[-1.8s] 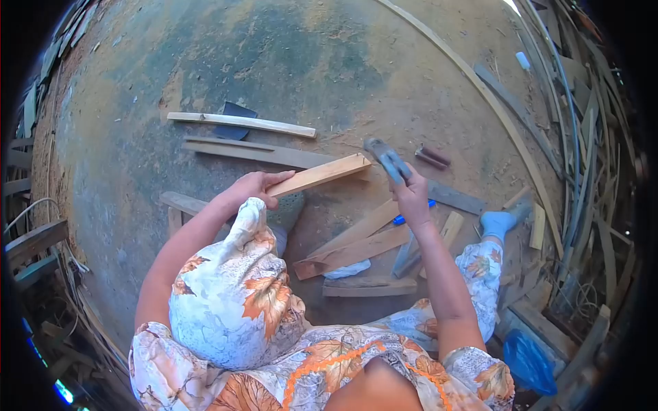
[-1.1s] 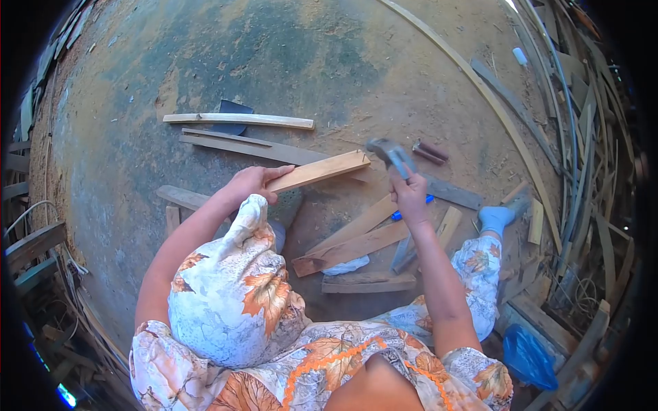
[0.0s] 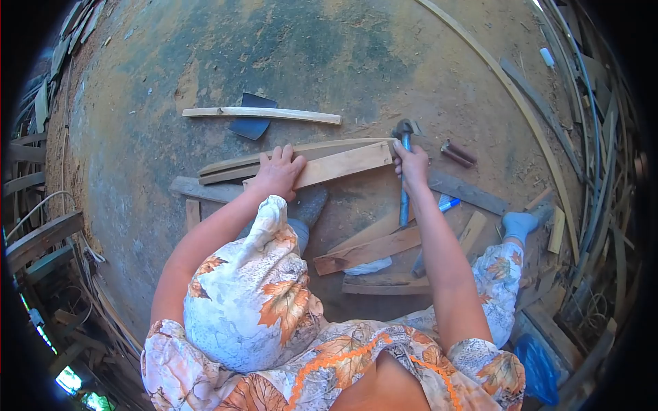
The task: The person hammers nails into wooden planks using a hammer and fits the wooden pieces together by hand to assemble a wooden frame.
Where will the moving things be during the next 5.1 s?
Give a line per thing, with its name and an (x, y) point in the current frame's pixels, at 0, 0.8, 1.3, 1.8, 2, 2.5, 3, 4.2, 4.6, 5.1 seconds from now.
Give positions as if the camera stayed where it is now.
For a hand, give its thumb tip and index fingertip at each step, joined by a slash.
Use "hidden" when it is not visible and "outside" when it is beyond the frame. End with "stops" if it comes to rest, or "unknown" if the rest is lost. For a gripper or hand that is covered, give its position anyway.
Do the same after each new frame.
claw hammer: (405, 164) (407, 160) (405, 175) (405, 141) (408, 141) (418, 170) (404, 160) (414, 172) (417, 171) (401, 160)
light wooden plank with nails: (327, 169) (325, 140) (318, 166) (322, 157) (321, 156) (323, 154) (330, 152) (334, 152) stops
long grey-brown wooden board: (303, 152) (320, 156) (296, 163) (289, 158) stops
left hand: (288, 189)/(298, 159) (284, 174)/(297, 130) (278, 198)/(296, 157) (299, 186)/(310, 143) (299, 185)/(312, 143) (320, 174)/(333, 139) (319, 170)/(335, 141) stops
right hand: (396, 141)/(400, 152) (393, 134)/(400, 145) (394, 161)/(400, 160) (395, 133)/(398, 139) (407, 137)/(404, 141) (413, 168)/(412, 162) (400, 161)/(402, 150) (407, 178)/(410, 164) (417, 176)/(411, 170) (398, 165)/(397, 155)

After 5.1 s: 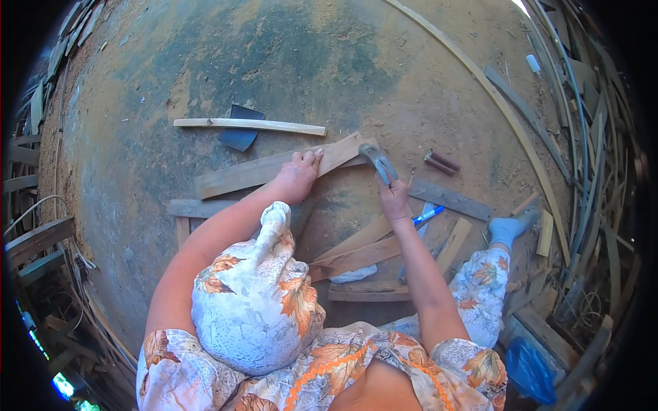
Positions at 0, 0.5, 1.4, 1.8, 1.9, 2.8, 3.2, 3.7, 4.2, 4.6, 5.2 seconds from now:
claw hammer: (383, 170) (377, 164) (396, 173) (397, 165) (390, 168) (409, 180) (385, 207) (359, 204) stops
light wooden plank with nails: (321, 159) (318, 161) (317, 161) (316, 161) (317, 161) (316, 162) (317, 166) (315, 172) (320, 181) (323, 178) (296, 78)
wide plank with one grey face: (208, 209) (206, 209) (205, 210) (205, 210) (205, 211) (207, 209) (208, 208) (204, 203) (217, 190) (219, 168) (227, 149)
long grey-brown wooden board: (278, 167) (278, 167) (278, 167) (278, 167) (278, 167) (278, 167) (278, 167) (266, 170) (275, 166) (268, 165) (292, 166)
right hand: (380, 174)/(380, 165) (376, 172)/(375, 163) (392, 179)/(391, 167) (397, 176)/(392, 172) (394, 176)/(389, 173) (409, 184)/(404, 179) (384, 218)/(393, 207) (358, 178)/(367, 146) (361, 179)/(369, 147) (359, 176)/(369, 147) (358, 183)/(368, 146)

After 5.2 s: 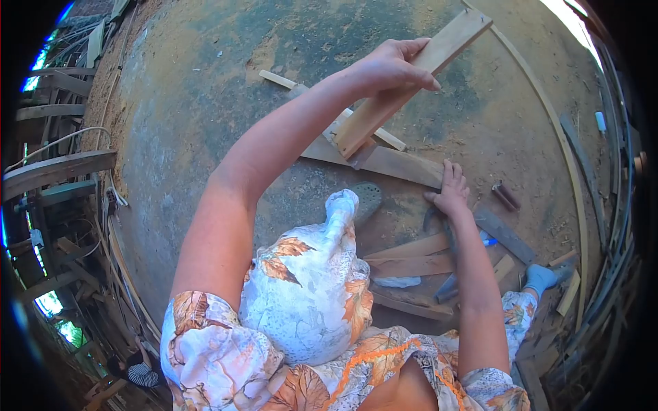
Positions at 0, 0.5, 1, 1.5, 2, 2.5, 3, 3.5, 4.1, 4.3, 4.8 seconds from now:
claw hammer: (440, 221) (440, 221) (440, 221) (440, 221) (440, 221) (440, 221) (440, 221) (458, 224) (462, 224) (481, 222) (479, 189)
light wooden plank with nails: (416, 77) (424, 91) (438, 122) (435, 136) (441, 132) (446, 125) (447, 123) (448, 123) (448, 121) (448, 121) (448, 115)
wide plank with one grey face: (327, 125) (323, 107) (354, 133) (352, 158) (351, 152) (360, 144) (364, 159) (370, 160) (383, 161) (383, 161) (378, 160)
long grey-brown wooden board: (378, 160) (359, 147) stops
left hand: (438, 89)/(437, 46) (452, 107)/(440, 60) (395, 142)/(375, 138) (405, 174)/(383, 168) (410, 177)/(387, 162) (417, 170)/(404, 148) (407, 180)/(429, 151) (410, 179)/(431, 156) (386, 176)/(390, 150) (387, 177)/(391, 154) (418, 178)/(434, 137)
right hand: (430, 194)/(448, 161) (380, 155)/(384, 141) (420, 157)/(414, 149) (423, 181)/(417, 172) (430, 182)/(423, 172) (438, 170)/(438, 162) (447, 168)/(447, 161) (441, 233)/(452, 225) (448, 233)/(457, 230) (462, 230)/(463, 230) (458, 196)/(454, 195)

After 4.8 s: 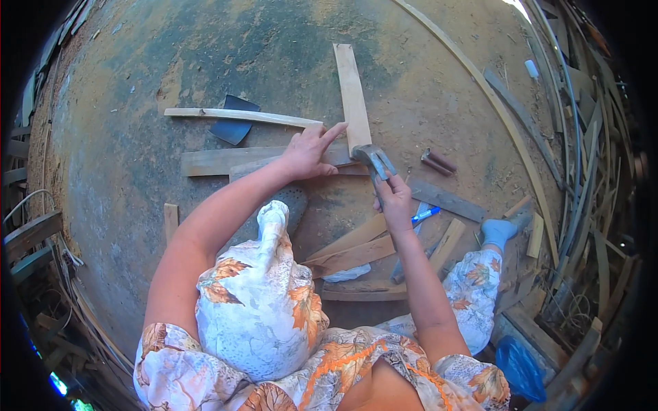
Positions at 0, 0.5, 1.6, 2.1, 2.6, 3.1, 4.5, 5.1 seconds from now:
claw hammer: (379, 170) (378, 175) (399, 186) (370, 177) (361, 175) (386, 174) (369, 240) (378, 252)
light wooden plank with nails: (353, 99) (358, 100) (350, 96) (346, 97) (343, 96) (341, 98) (353, 119) (402, 107)
wide plank with one grey face: (288, 162) (301, 160) (306, 163) (307, 166) (306, 170) (305, 169) (306, 186) (290, 278)
left hand: (333, 170)/(341, 124) (355, 111)/(343, 106) (351, 113)/(350, 115) (350, 113)/(348, 116) (347, 111)/(345, 115) (345, 113)/(342, 118) (363, 136)/(352, 136) (365, 217)/(367, 185)
right hand: (378, 177)/(375, 177) (377, 182)/(374, 180) (392, 189)/(387, 185) (370, 184)/(367, 181) (365, 181)/(365, 178) (397, 180)/(389, 184) (378, 258)/(386, 252) (404, 303)/(410, 292)

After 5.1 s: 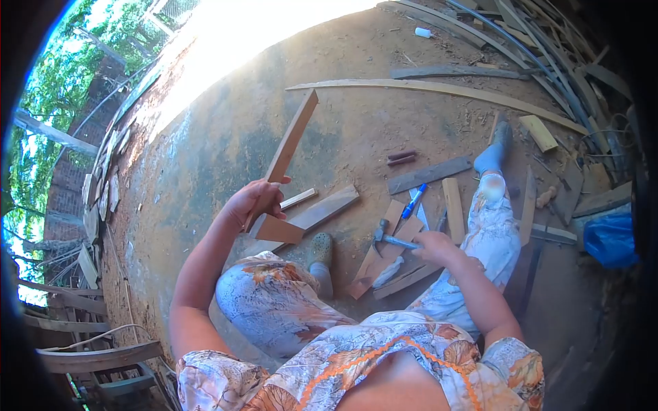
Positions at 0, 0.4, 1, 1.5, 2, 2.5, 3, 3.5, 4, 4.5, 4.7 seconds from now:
light wooden plank with nails: (287, 149) (305, 146) (328, 171) (324, 187) (320, 200) (303, 211) (309, 202) (311, 203) (322, 203) (362, 209) (363, 213)
wide plank with one grey face: (278, 230) (332, 235) (356, 244) (355, 251) (358, 254) (359, 265) (355, 258) (351, 263) (359, 261) (375, 290) (371, 300)
narrow plank with one grey face: (430, 175) (430, 175) (430, 175) (430, 175) (430, 175) (430, 175) (428, 175) (425, 173) (397, 175) (408, 184) (409, 176)
left hand: (276, 184)/(290, 181) (294, 163)/(318, 169) (317, 177)/(346, 197) (316, 195)/(339, 207) (309, 204)/(338, 217) (290, 215)/(311, 224) (297, 210)/(317, 223) (301, 210)/(319, 224) (319, 200)/(332, 207) (357, 220)/(367, 221) (359, 220)/(368, 225)
right hand: (415, 253)/(417, 244) (407, 243)/(411, 224) (392, 266)/(381, 233) (396, 266)/(380, 237) (401, 265)/(380, 238) (409, 222)/(403, 197) (425, 178)/(417, 163) (422, 176)/(419, 171) (391, 185)/(397, 172) (402, 191)/(409, 168) (404, 188)/(411, 160)

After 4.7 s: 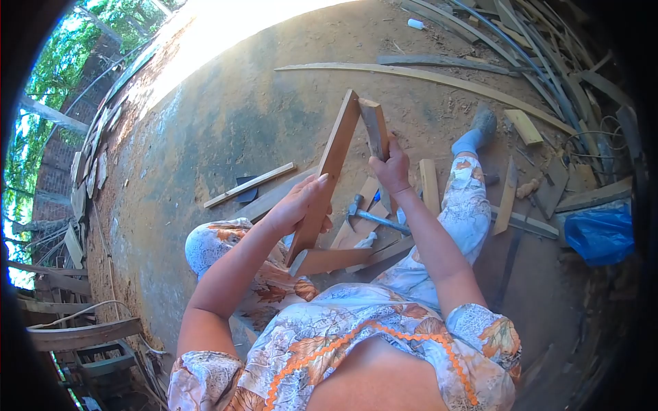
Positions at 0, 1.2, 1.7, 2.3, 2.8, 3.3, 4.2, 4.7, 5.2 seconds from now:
light wooden plank with nails: (327, 173) (330, 181) (333, 182) (269, 184) (278, 168) (305, 190) (301, 131) (282, 155) (294, 187)
wide plank with one grey face: (332, 260) (326, 266) (325, 267) (309, 247) (320, 233) (327, 250) (252, 170) (224, 184) (242, 207)
narrow plank with one grey face: (378, 146) (384, 131) (391, 151) (394, 180) (397, 193) stops
left hand: (321, 177)/(333, 186) (315, 195)/(332, 196) (331, 166)/(345, 165) (265, 163)/(271, 176) (273, 153)/(280, 162) (309, 178)/(306, 182) (255, 153)/(254, 154) (226, 176)/(227, 178) (241, 211)/(243, 213)
right hand: (373, 158)/(382, 131) (363, 153)/(392, 112) (378, 144)/(381, 127) (385, 188)/(395, 163) (329, 215)/(332, 217) (342, 262)/(336, 244) (274, 189)/(275, 190) (231, 227)/(190, 209) (223, 256)/(205, 256)

